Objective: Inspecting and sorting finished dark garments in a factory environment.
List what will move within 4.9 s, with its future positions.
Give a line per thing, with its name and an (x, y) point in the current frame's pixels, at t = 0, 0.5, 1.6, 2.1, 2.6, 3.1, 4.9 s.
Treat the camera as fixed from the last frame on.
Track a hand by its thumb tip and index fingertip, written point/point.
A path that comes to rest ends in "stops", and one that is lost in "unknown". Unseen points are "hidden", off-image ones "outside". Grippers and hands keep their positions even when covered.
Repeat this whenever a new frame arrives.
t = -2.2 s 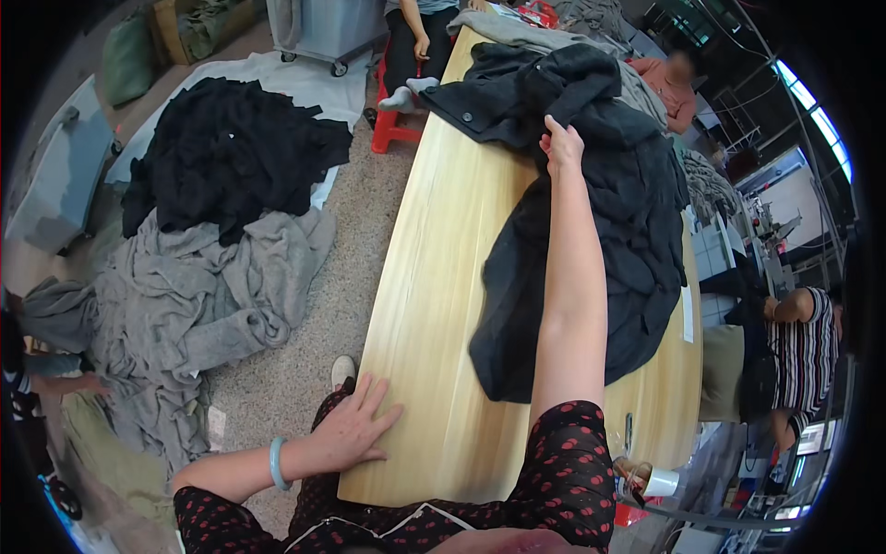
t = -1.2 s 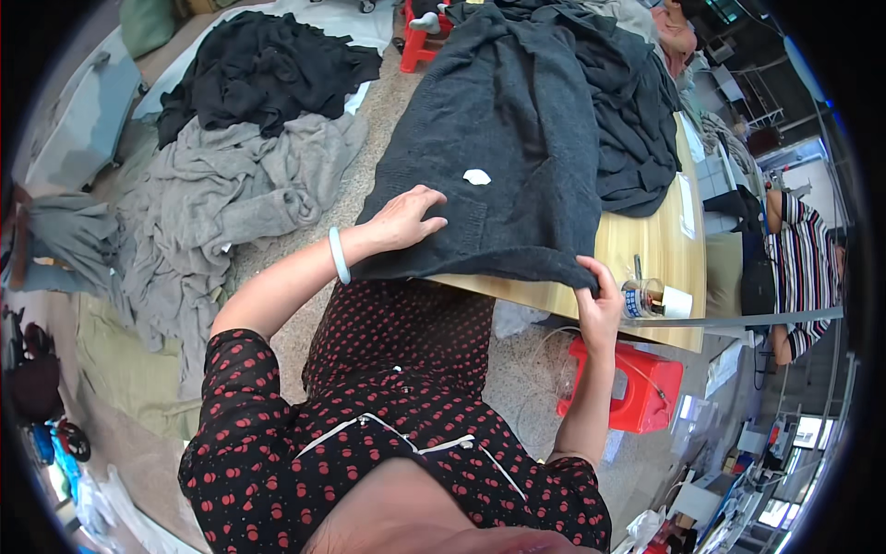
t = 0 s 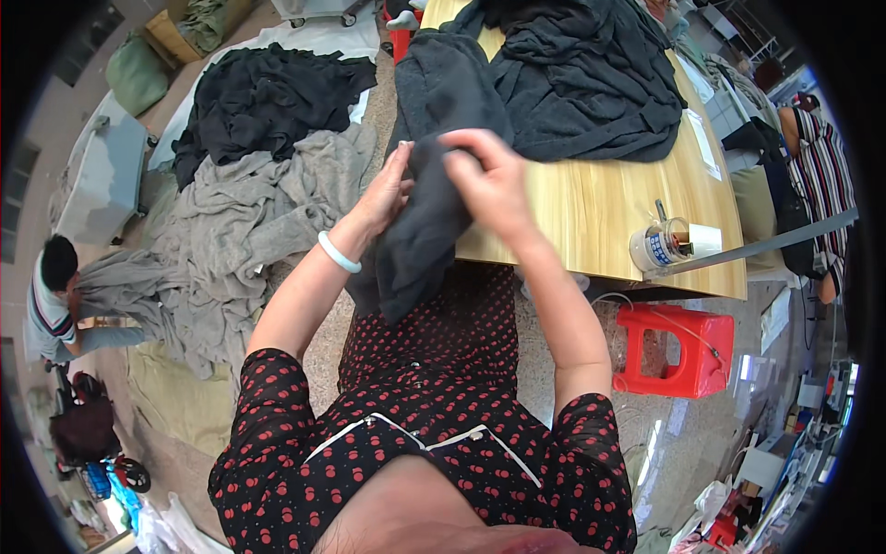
dark grey buttoned cardigan: (432, 187) (408, 193) (411, 228) (362, 249) (274, 220) (347, 221) (487, 223)
left hand: (402, 145)/(415, 153) (395, 186)/(410, 171) (345, 155)/(369, 180) (323, 125)/(335, 125) (122, 50)/(110, 48) outside (236, 136)/(256, 126)
right hand: (454, 156)/(446, 142) (477, 187)/(481, 163) (482, 241)/(473, 219) (405, 372)/(392, 363) (382, 218)/(407, 140) (423, 147)/(422, 85) (562, 205)/(554, 182)

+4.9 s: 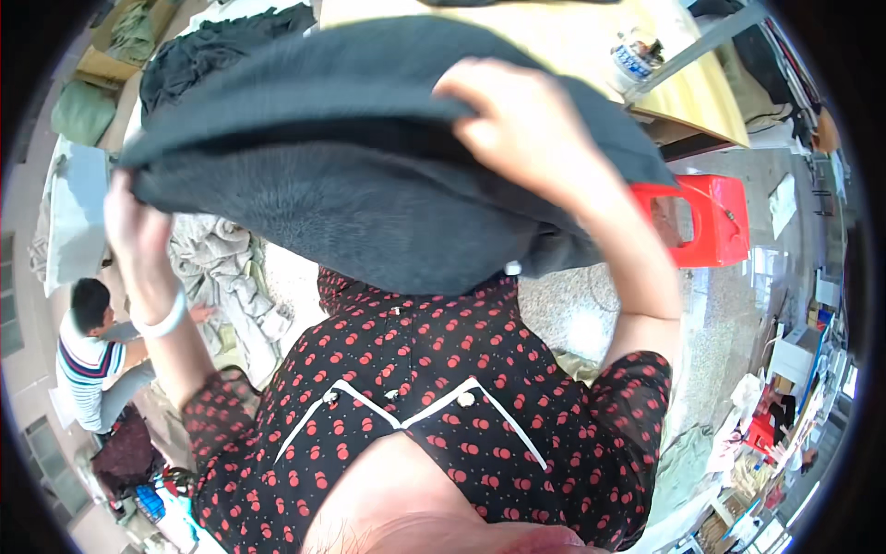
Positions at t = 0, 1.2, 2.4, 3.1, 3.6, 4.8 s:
dark grey buttoned cardigan: (388, 166) (453, 248) (402, 253) (429, 239) (423, 252) (404, 248)
left hand: (130, 156)/(150, 132) (517, 187)/(506, 174) (502, 222)/(489, 214) (508, 169)/(509, 179) (498, 181)/(496, 196) (515, 210)/(497, 200)
right hand: (477, 132)/(464, 104) (530, 284)/(534, 263) (535, 220)/(525, 207) (522, 183)/(520, 163) (512, 197)/(505, 178) (520, 207)/(516, 189)

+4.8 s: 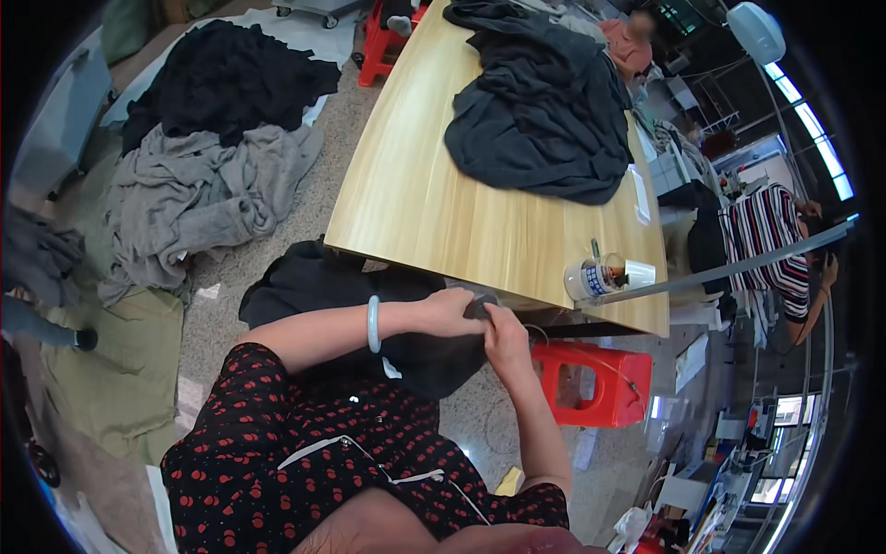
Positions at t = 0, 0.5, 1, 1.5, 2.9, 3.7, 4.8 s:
dark grey buttoned cardigan: (374, 325) (374, 319) (380, 318) (389, 331) (354, 326) (374, 324) (399, 326)
left hand: (480, 323)/(465, 311) (470, 315)/(467, 309) (466, 314)/(473, 308) (473, 319)/(475, 316) (318, 302)/(324, 281) (345, 305)/(342, 301) (418, 310)/(412, 305)
right hand: (486, 321)/(488, 306) (486, 321)/(486, 309) (489, 327)/(489, 314) (493, 317)/(483, 309) (499, 335)/(490, 320) (473, 335)/(479, 327) (432, 334)/(431, 331)

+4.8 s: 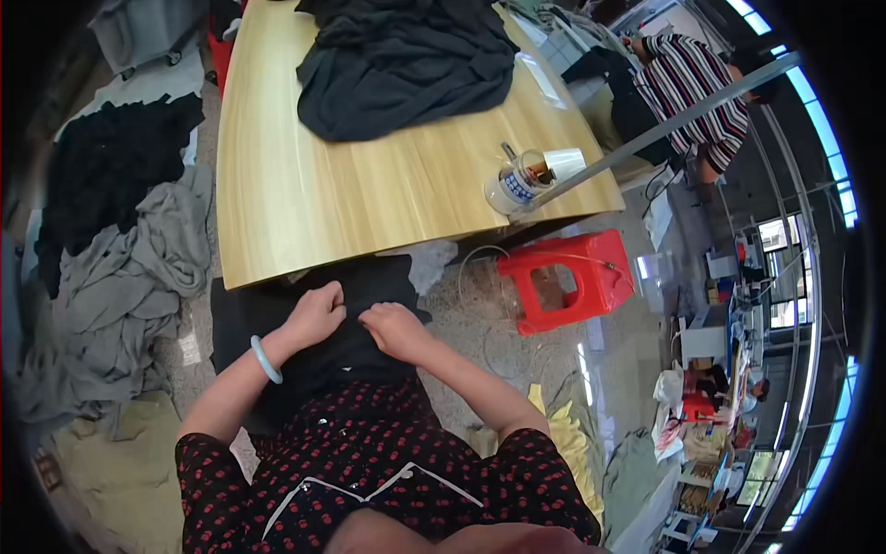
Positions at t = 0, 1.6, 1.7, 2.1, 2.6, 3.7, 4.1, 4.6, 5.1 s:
dark grey buttoned cardigan: (332, 339) (313, 340) (310, 339) (296, 346) (292, 358) (288, 368) (291, 369) (275, 371) (273, 372)
left hand: (342, 314)/(335, 310) (342, 315)/(336, 319) (344, 314)/(337, 318) (335, 336)/(327, 331) (328, 335)/(330, 328) (310, 354)/(300, 348) (309, 344)/(305, 341) (308, 340)/(306, 339) (323, 370)/(309, 363)
right hand: (368, 330)/(366, 327) (355, 329)/(354, 317) (356, 329)/(355, 318) (348, 332)/(352, 328) (352, 333)/(347, 322) (331, 369)/(324, 352) (326, 361)/(321, 355) (317, 351)/(310, 342) (331, 361)/(325, 352)

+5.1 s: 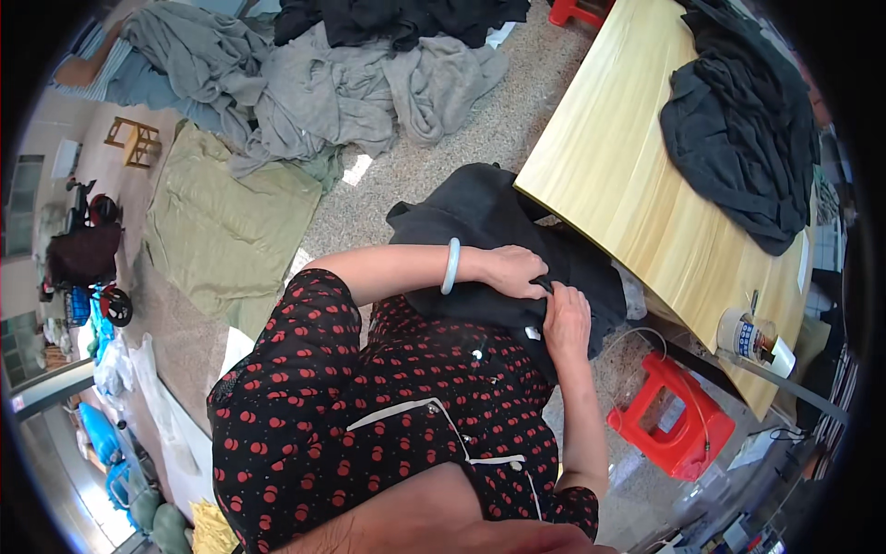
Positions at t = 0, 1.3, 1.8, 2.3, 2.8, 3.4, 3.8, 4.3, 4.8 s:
dark grey buttoned cardigan: (498, 256) (509, 266) (494, 262) (496, 253) (502, 256) (522, 261) (508, 256) (504, 252) (510, 247)
left hand: (541, 295)/(529, 279) (545, 276)/(540, 268) (471, 227)/(472, 223) (476, 246)/(481, 232) (499, 215)/(494, 217) (502, 236)/(491, 232) (490, 255)/(482, 246) (488, 247)/(493, 239) (464, 216)/(458, 202)
right hand: (553, 296)/(556, 285) (560, 277)/(561, 260) (509, 256)/(510, 241) (484, 257)/(491, 250) (502, 246)/(502, 236) (505, 253)/(509, 240) (503, 257)/(508, 253) (511, 254)/(510, 247) (518, 284)/(537, 226)

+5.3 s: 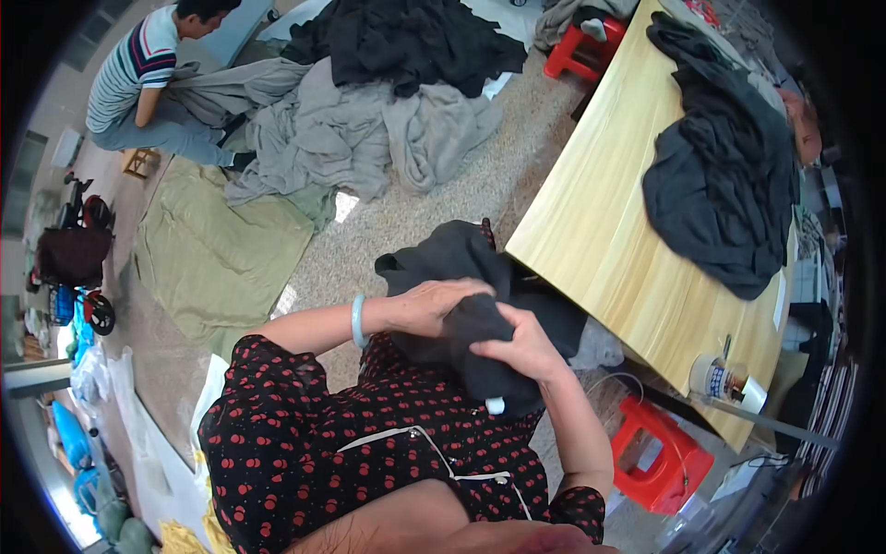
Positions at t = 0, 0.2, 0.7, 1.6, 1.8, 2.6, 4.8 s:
dark grey buttoned cardigan: (473, 312) (465, 280) outside hidden hidden hidden hidden
dark grey cardigan: hidden hidden (736, 116) (719, 121) (725, 100) (614, 206) (578, 267)
left hand: (459, 338)/(483, 299) (437, 282)/(452, 261) outside (648, 142)/(647, 120) (648, 136)/(644, 117) (619, 128)/(627, 144) (520, 144)/(533, 123)
right hand: (479, 346)/(477, 321) (520, 288)/(514, 258) (699, 205)/(693, 201) (737, 113)/(748, 120) (725, 109)/(724, 111) (635, 390)/(621, 359) unknown

